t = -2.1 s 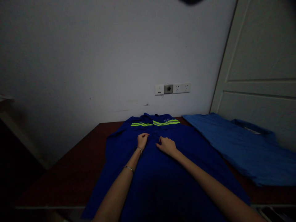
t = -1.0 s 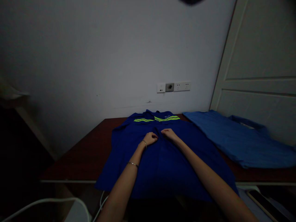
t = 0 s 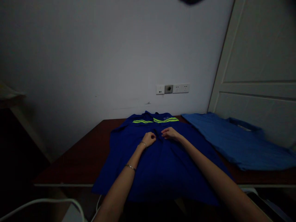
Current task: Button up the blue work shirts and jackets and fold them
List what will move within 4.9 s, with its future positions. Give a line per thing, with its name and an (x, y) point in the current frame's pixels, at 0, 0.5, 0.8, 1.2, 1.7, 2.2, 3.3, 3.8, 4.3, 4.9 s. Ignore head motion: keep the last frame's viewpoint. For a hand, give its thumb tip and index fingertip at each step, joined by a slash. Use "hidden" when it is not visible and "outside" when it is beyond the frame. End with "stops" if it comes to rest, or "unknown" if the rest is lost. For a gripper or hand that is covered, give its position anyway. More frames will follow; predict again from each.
left hand: (155, 139)/(157, 139) (157, 133)/(160, 133) (157, 136)/(159, 135) (156, 136)/(158, 136) (156, 136)/(157, 135) (156, 137)/(156, 135) (156, 137)/(157, 136) (156, 137)/(157, 136) (157, 134)/(157, 136) (156, 139)/(155, 134)

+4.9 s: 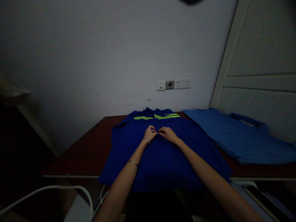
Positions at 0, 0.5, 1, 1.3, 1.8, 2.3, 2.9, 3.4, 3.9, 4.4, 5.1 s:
right hand: (159, 133)/(157, 132) (157, 134)/(157, 131) (162, 130)/(160, 128) (164, 131)/(161, 127) (163, 131)/(160, 127) (161, 130)/(160, 128) (160, 131)/(159, 131) (160, 130)/(159, 131) (160, 131)/(159, 131) (164, 131)/(159, 131) (159, 133)/(158, 133)

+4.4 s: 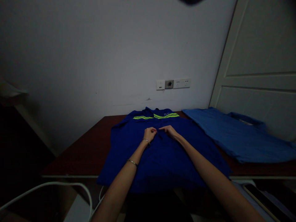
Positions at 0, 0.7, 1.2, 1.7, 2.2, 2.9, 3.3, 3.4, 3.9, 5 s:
royal blue work jacket with neon reflective stripes: (160, 147) (159, 147) (159, 147) (159, 147) (159, 147) (159, 147) (159, 147) (159, 147) (159, 146) (158, 139)
left hand: (156, 132)/(157, 131) (155, 133)/(155, 131) (157, 131)/(155, 131) (156, 131)/(157, 132) (155, 131)/(156, 132) (157, 132)/(158, 131) (157, 132)/(158, 130) (155, 131)/(157, 129) (154, 133)/(151, 128) (151, 126)/(152, 123)
right hand: (164, 130)/(159, 130) (159, 132)/(158, 132) (159, 132)/(158, 132) (159, 131)/(158, 132) (159, 131)/(158, 131) (159, 131)/(157, 130) (160, 130)/(157, 129) (162, 128)/(159, 127) (158, 133)/(158, 129) (161, 126)/(161, 124)

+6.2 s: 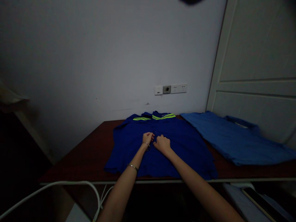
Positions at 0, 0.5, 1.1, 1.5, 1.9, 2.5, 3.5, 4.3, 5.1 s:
left hand: (152, 134)/(154, 136) (154, 140)/(156, 142) (154, 146)/(157, 145) (154, 142)/(156, 142) (155, 140)/(157, 140) (153, 135)/(155, 135) (155, 139)/(156, 137) (154, 139)/(153, 139) (154, 139)/(154, 139)
right hand: (155, 142)/(158, 140) (163, 138)/(161, 137) (163, 138)/(160, 136) (159, 140)/(159, 139) (160, 136)/(160, 137) (161, 135)/(160, 135) (159, 137)/(158, 136) (162, 136)/(158, 136) (158, 138)/(157, 138)

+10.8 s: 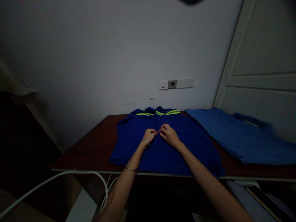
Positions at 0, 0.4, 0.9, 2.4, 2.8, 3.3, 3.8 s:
left hand: (157, 133)/(159, 133) (158, 133)/(158, 132) (158, 133)/(159, 132) (157, 139)/(155, 142) (159, 132)/(158, 137) (161, 142)/(161, 144) (162, 151)/(163, 149)
right hand: (160, 133)/(159, 133) (160, 131)/(159, 130) (160, 132)/(159, 131) (161, 133)/(158, 132) (161, 141)/(159, 136) (169, 130)/(172, 134) (170, 130)/(173, 133)

